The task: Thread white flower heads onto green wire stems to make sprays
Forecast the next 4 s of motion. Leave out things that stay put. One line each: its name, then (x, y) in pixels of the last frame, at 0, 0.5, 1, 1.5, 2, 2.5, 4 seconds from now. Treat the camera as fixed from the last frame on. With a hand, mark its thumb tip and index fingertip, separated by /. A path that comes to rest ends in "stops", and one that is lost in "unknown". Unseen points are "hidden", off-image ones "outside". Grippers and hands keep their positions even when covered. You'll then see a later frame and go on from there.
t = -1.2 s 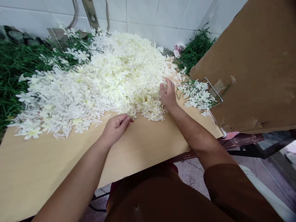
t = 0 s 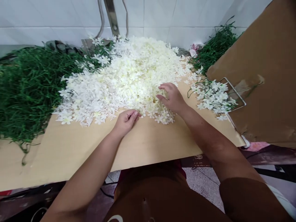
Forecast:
left hand: (140, 111)/(140, 118) (116, 109)/(119, 108) (97, 104)/(94, 97) (89, 100)/(87, 96) (98, 102)/(96, 99) (92, 98)/(93, 104) (89, 94)/(87, 94)
right hand: (156, 95)/(156, 89) (162, 96)/(159, 96) (161, 93)/(159, 90) (147, 94)/(140, 92) (143, 100)/(137, 99) (141, 104)/(138, 104) (120, 113)/(113, 114)

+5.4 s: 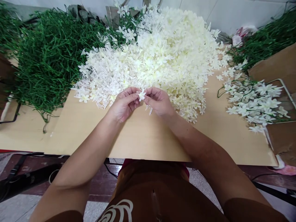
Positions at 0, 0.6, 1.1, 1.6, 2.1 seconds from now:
left hand: (143, 96)/(139, 92) (144, 96)/(141, 93) (148, 93)/(140, 95) (142, 93)/(137, 94) (104, 100)/(101, 99)
right hand: (139, 96)/(142, 97) (140, 94)/(146, 95) (139, 97)/(144, 94) (140, 95)/(148, 98) (141, 97)/(148, 99)

